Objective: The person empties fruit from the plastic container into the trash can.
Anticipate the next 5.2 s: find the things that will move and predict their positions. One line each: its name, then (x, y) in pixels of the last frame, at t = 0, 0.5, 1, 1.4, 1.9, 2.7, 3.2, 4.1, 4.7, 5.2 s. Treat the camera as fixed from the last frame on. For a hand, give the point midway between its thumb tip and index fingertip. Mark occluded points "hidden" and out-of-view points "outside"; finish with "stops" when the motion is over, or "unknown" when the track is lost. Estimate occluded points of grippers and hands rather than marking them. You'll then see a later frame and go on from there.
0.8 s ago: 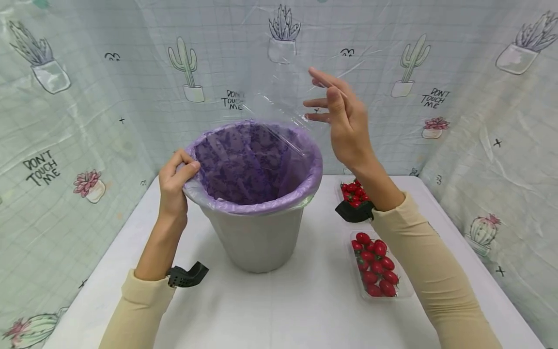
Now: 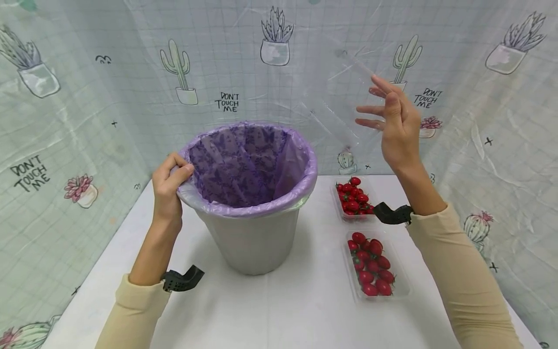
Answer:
clear plastic container: (350, 101) (380, 108) (405, 132) (417, 159) (413, 191) (407, 200) stops
right hand: (379, 84) (417, 95) (435, 122) (446, 148) (438, 175) (434, 191) (436, 201) (450, 193) (398, 202) (381, 229)

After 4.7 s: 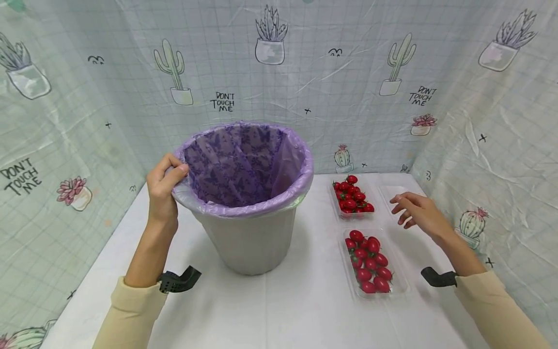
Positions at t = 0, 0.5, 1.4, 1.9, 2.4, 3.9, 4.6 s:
clear plastic container of cherry tomatoes: (371, 263) (371, 263) (371, 259) (371, 258) (375, 257) (360, 205) (349, 184)
right hand: (394, 200) (378, 227) (378, 225) (372, 227) (370, 227) (372, 179) (366, 157)

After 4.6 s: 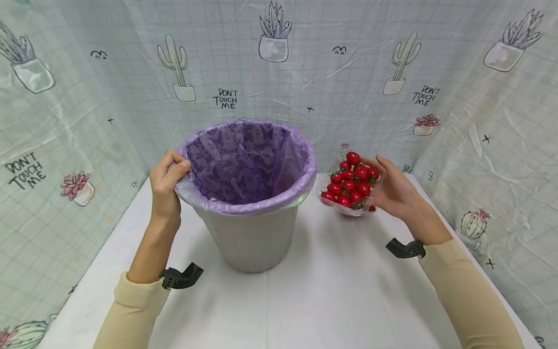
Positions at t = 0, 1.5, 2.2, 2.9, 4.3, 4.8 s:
clear plastic container of cherry tomatoes: (351, 183) (364, 129) (332, 103) (307, 97) (282, 107) (275, 106)
right hand: (368, 157) (386, 107) (357, 81) (330, 76) (305, 82) (300, 80)

